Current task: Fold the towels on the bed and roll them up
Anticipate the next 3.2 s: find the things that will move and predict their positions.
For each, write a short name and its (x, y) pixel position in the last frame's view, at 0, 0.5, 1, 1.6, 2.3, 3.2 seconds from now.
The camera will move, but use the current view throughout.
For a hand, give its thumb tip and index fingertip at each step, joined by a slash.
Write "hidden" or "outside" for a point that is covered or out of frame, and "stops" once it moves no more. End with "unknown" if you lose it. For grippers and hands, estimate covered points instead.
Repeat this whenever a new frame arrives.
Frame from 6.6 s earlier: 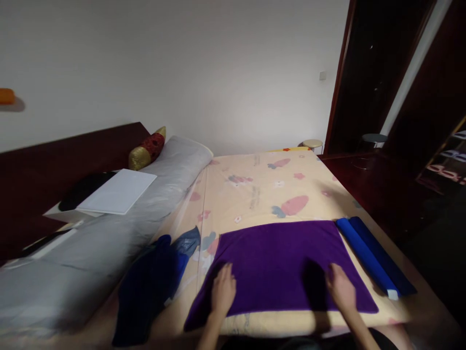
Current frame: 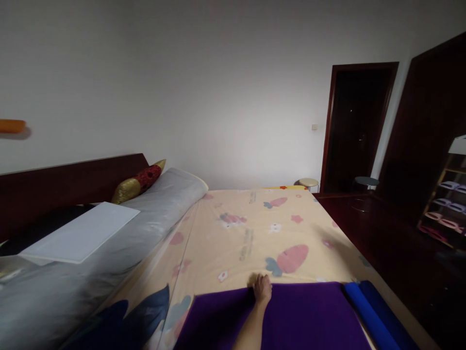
purple towel: (272, 321) (277, 326) outside (271, 276) outside (277, 347)
left hand: (272, 287)/(270, 283) (209, 247)/(210, 250) (140, 303)/(151, 286) (187, 290)/(192, 274) outside outside
right hand: (259, 338)/(255, 314) (332, 339)/(334, 347) (340, 277)/(331, 262) (346, 276)/(339, 264) outside outside

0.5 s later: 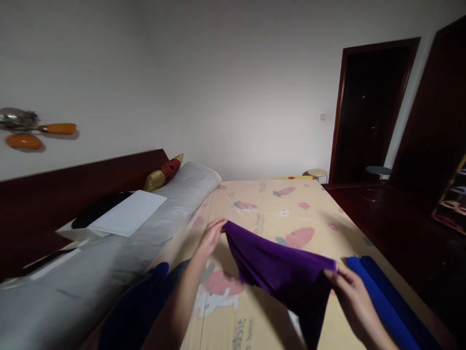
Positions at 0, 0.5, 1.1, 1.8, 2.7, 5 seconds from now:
purple towel: (284, 274) (265, 287) (279, 240) (288, 306) (285, 298) (285, 298)
left hand: (229, 219)/(229, 222) (188, 245)/(192, 238) (216, 245)/(217, 236) outside (284, 343)/(284, 316) (271, 310)/(269, 296)
right hand: (324, 275)/(325, 282) (332, 235)/(327, 228) (339, 238)/(335, 232) (349, 349)/(350, 347) (308, 343)/(302, 323) (293, 282)/(291, 269)

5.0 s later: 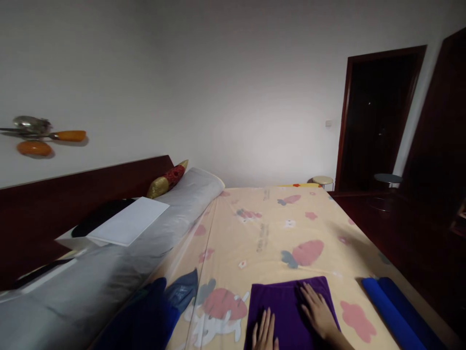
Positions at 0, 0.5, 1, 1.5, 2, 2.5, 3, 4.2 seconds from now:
purple towel: (290, 320) (290, 320) (290, 320) (290, 320) outside (299, 349) stops
left hand: (279, 338)/(276, 320) (268, 302)/(266, 285) (289, 339)/(289, 314) outside outside outside outside outside
right hand: (303, 305)/(300, 289) (313, 300)/(316, 285) (307, 336)/(306, 312) outside outside outside outside outside

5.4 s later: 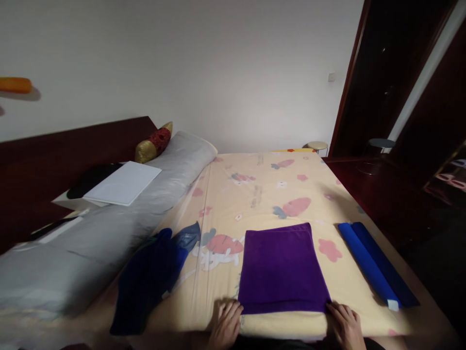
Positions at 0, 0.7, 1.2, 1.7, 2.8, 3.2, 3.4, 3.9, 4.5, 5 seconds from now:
left hand: (235, 319)/(245, 309) (235, 301)/(238, 297) (234, 302)/(238, 299) (239, 307)/(251, 301) (273, 306)/(277, 298) (268, 298)/(271, 295) (250, 292)/(254, 285) (275, 295)/(279, 289) (255, 309)/(264, 297) (240, 301)/(250, 295)
right hand: (333, 320)/(325, 306) (329, 293)/(327, 288) (328, 291)/(325, 291) (327, 302)/(320, 299) (298, 302)/(297, 297) (305, 294)/(302, 293) (315, 291)/(311, 288) (297, 294)/(294, 289) (317, 309)/(305, 290) (319, 294)/(312, 287)

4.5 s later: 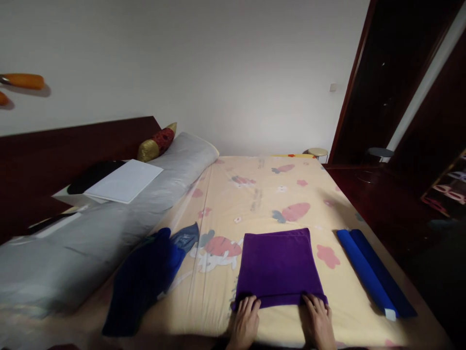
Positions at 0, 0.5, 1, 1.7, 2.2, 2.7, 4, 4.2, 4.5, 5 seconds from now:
left hand: (252, 314)/(260, 302) (236, 305)/(246, 299) (234, 310)/(242, 305) (259, 305)/(260, 301) (251, 301)/(256, 291) (248, 299)/(251, 281) (252, 294)/(256, 278) (276, 300)/(281, 284) (246, 296)/(247, 280) (247, 319)/(257, 303)
right hand: (314, 317)/(302, 296) (317, 301)/(310, 293) (322, 306)/(313, 297) (302, 303)/(302, 296) (300, 299)/(292, 293) (313, 300)/(306, 287) (304, 293)/(301, 279) (284, 302)/(280, 284) (317, 291)/(316, 276) (321, 321)/(309, 298)

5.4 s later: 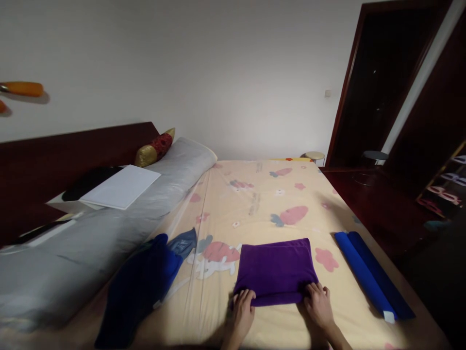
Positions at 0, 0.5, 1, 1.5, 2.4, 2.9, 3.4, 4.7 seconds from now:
left hand: (247, 307)/(256, 301) (232, 309)/(235, 302) (243, 306)/(252, 286) (247, 298)/(251, 282) (263, 285)/(265, 270) (267, 284)/(273, 268) (257, 281)/(264, 262) (235, 262)/(235, 257)
right hand: (309, 297)/(305, 293) (312, 296)/(312, 293) (296, 299)/(289, 286) (301, 287)/(299, 276) (290, 278)/(290, 266) (279, 280)/(276, 267) (296, 270)/(292, 257) (300, 265)/(302, 254)

